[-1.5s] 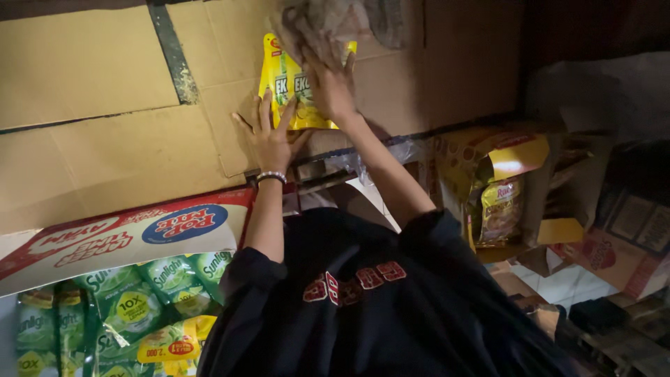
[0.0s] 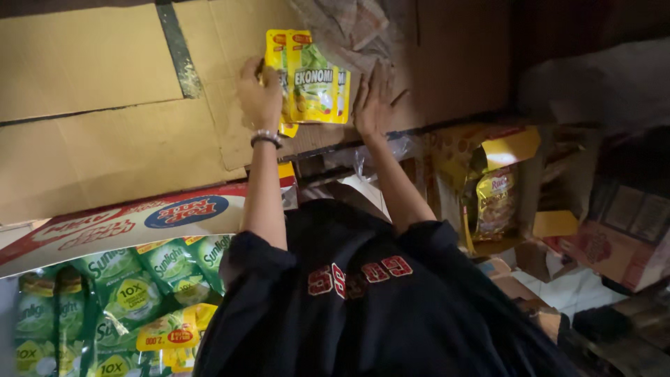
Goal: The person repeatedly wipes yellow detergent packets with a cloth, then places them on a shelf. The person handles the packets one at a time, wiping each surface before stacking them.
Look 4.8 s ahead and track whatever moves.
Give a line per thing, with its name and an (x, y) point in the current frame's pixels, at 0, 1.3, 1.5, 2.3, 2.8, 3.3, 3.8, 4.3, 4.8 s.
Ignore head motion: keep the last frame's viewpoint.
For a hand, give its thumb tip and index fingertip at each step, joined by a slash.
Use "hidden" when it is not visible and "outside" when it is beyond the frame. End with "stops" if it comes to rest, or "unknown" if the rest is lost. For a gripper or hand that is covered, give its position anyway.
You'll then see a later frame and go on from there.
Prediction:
gray-brown cloth: (343, 29) (343, 29) (343, 29) (343, 29) (401, 21) (313, 41) (322, 24) (328, 21) (319, 10)
bunch of yellow detergent packets: (301, 79) (316, 104) (314, 99) (291, 67) (283, 88) (267, 82) (276, 88) (277, 87) (265, 88)
yellow detergent packet: (341, 94) (351, 107) (353, 102) (334, 60) (324, 74) stops
left hand: (271, 69)/(264, 61) (323, 65)/(318, 52) (317, 68)/(314, 46) (316, 117)/(318, 113) (284, 157)/(303, 132) (284, 166)/(291, 134) (283, 164)/(299, 126) (272, 163)/(291, 124) (257, 160)/(277, 122)
right hand: (362, 81)/(380, 59) (364, 83)/(380, 60) (364, 82)/(380, 59) (364, 80)/(373, 67) (435, 39)/(438, 27) (298, 123)/(288, 98) (318, 93)/(322, 66) (328, 72)/(328, 52) (269, 68)/(265, 33)

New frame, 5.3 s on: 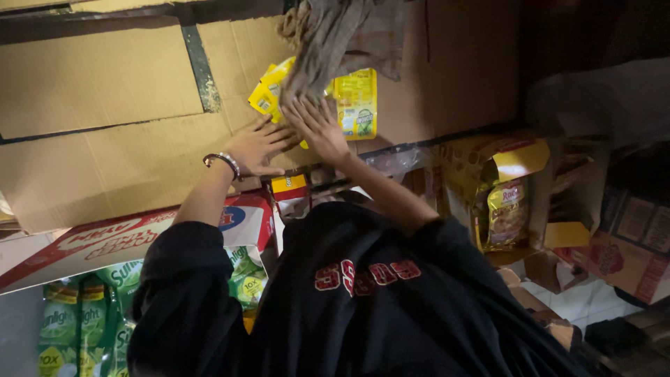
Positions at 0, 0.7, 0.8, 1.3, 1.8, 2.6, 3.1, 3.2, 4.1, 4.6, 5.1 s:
gray-brown cloth: (335, 42) (340, 36) (338, 40) (339, 34) (337, 47) (339, 54) (343, 48) (337, 44) (343, 26) (326, 27) (333, 28)
bunch of yellow detergent packets: (277, 94) (282, 94) (283, 91) (280, 102) (280, 90) (280, 91) (296, 96) (283, 96) (290, 98) (287, 102) (281, 92)
left hand: (284, 175)/(298, 136) (286, 174)/(297, 131) (286, 174)/(297, 130) (286, 176)/(296, 131) (287, 177)/(292, 122) (286, 175)/(301, 135) stops
right hand: (301, 127)/(285, 105) (305, 110)/(307, 82) (310, 125)/(310, 100) (286, 100)/(269, 73) (313, 144)/(299, 126) (332, 144)/(318, 136) (356, 105)/(349, 97) (326, 114)/(316, 100) (299, 60)/(293, 47) (268, 69)/(262, 49) (294, 106)/(285, 88)

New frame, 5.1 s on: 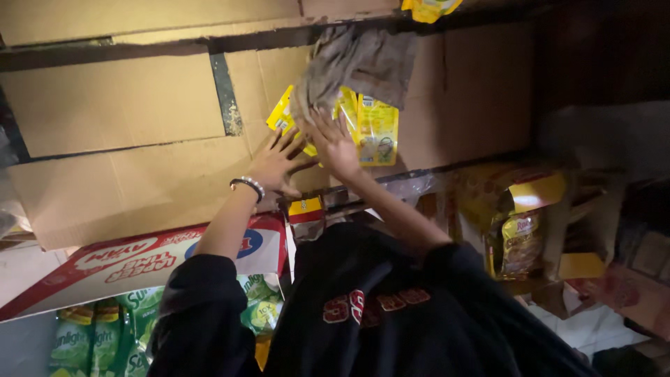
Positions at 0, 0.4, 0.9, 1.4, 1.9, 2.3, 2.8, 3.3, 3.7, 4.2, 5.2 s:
gray-brown cloth: (354, 66) (361, 66) (546, 73) (384, 99) (358, 128) (347, 125) (320, 120) (298, 116) (270, 131) (291, 110) (301, 108)
bunch of yellow detergent packets: (298, 120) (309, 123) (320, 120) (315, 120) (316, 102) (342, 101) (350, 107) (346, 108) (327, 118) (334, 96) (336, 131)
left hand: (298, 197)/(318, 158) (299, 197)/(321, 155) (300, 198)/(321, 156) (299, 199)/(322, 157) (301, 199)/(306, 163) (304, 174)/(297, 142) (324, 155)/(330, 113) (295, 164)/(329, 131) (253, 169)/(280, 135) (313, 155)/(328, 131) (297, 136)/(334, 114)
right hand: (311, 135)/(303, 118) (361, 124)/(353, 123) (637, 119)/outside (408, 108)/(413, 86) (337, 164)/(337, 156) (336, 160)/(337, 144) (373, 132)/(382, 120) (345, 151)/(347, 131) (341, 159)/(347, 130) (337, 166)/(355, 136) (336, 166)/(352, 137)

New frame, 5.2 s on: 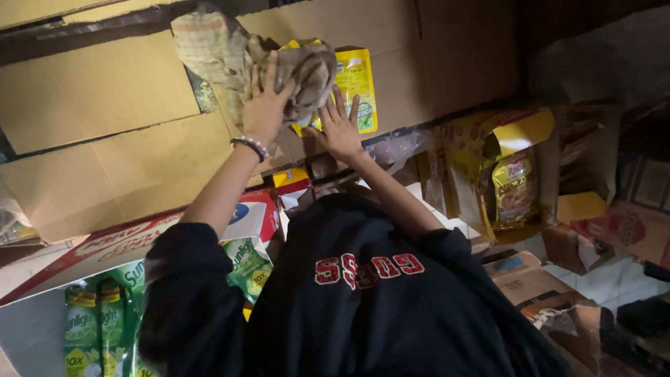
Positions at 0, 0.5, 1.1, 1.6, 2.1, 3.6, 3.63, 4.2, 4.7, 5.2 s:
gray-brown cloth: (262, 68) (236, 76) (253, 117) (380, 108) (378, 99) (335, 46) (336, 43) (320, 37) (320, 40) (310, 39)
bunch of yellow detergent packets: (301, 89) (305, 81) (287, 81) (288, 80) (285, 79) (266, 92) (265, 92) (260, 95) (262, 96) (264, 108)
left hand: (263, 100)/(297, 71) (255, 113)/(257, 94) (282, 153)/(277, 147) (345, 116)/(336, 98) (329, 155)/(327, 135) (330, 165)/(336, 119) (330, 165)/(335, 119) (332, 161)/(337, 121) stops
right hand: (308, 128)/(321, 96) (306, 130)/(317, 89) (310, 138)/(317, 97) (416, 111)/(418, 87) (352, 145)/(346, 111) (284, 80)/(276, 53) (280, 84)/(268, 58) (260, 76)/(251, 52) (249, 65)/(242, 39) (231, 93)/(233, 70)

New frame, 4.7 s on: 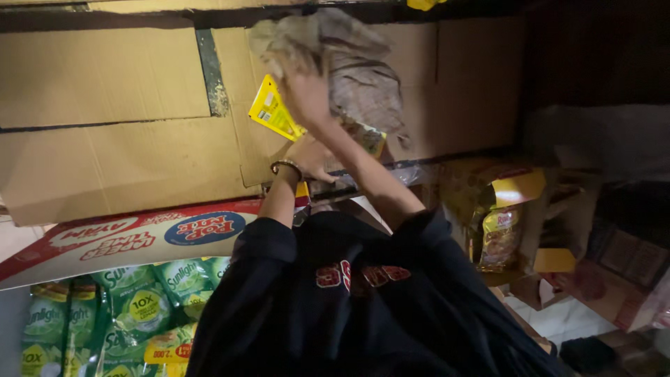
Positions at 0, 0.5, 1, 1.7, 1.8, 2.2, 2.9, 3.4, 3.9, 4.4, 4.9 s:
gray-brown cloth: (340, 68) (330, 65) (334, 56) (375, 64) (377, 59) (386, 77) (414, 87) stops
bunch of yellow detergent packets: (276, 111) (276, 122) (281, 108) (297, 97) (300, 97) (297, 97) (303, 100) (302, 106) (319, 109) (326, 105) (329, 111)
yellow detergent packet: (366, 136) (366, 136) (366, 136) (366, 136) (366, 136) (366, 136) (381, 126) (375, 126) (388, 129) (358, 143) (400, 164)
left hand: (337, 182)/(347, 142) (336, 180)/(345, 144) (336, 179)/(342, 142) (331, 179)/(347, 141) (331, 179)/(350, 139) (335, 180)/(354, 136) (335, 182)/(359, 138) (292, 112)/(262, 97) (303, 102)/(283, 82) (308, 103)/(285, 75) (320, 172)/(344, 127)
right hand: (272, 81)/(270, 57) (248, 104)/(254, 82) (251, 68)/(259, 54) (354, 99)/(348, 87) (365, 89)/(358, 79) (377, 129)/(378, 110) (393, 137)/(410, 128) (382, 121)/(393, 109) (383, 106)/(383, 95) (355, 122)/(359, 112) (399, 152)/(410, 144)

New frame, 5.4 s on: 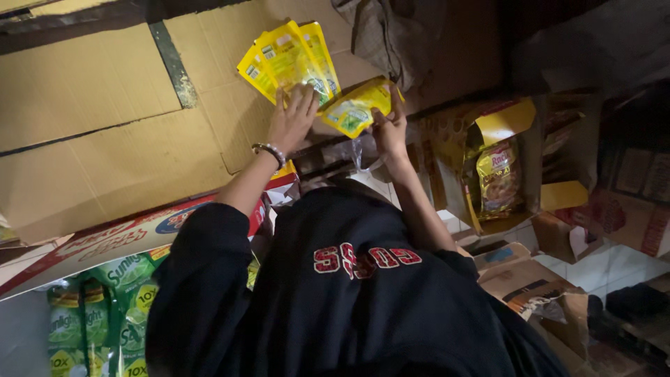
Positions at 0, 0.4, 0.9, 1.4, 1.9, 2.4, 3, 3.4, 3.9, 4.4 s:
bunch of yellow detergent packets: (290, 65) (281, 47) (295, 104) (289, 104) (284, 85) (287, 95) (301, 59) (288, 62) (293, 64) (293, 66)
yellow detergent packet: (359, 107) (355, 92) (343, 88) (334, 103) (303, 128) (317, 107) (305, 85) (301, 92) (299, 100) (298, 101)
left hand: (307, 115)/(312, 91) (296, 77)/(305, 64) (290, 64)/(288, 52) (280, 55)/(276, 60) (281, 57)/(272, 55) (283, 88)/(286, 80) (271, 53)/(282, 52) (291, 103)/(277, 50) (286, 106)/(269, 56) (293, 107)/(282, 71)
right hand: (376, 109)/(393, 86) (387, 98)/(376, 99) (353, 94)/(358, 77) (351, 97)/(350, 104) (306, 134)/(312, 117) (312, 115)/(309, 108) (306, 94)/(313, 77) (314, 94)/(334, 62) (317, 109)/(337, 54) (342, 27)/(319, 30)

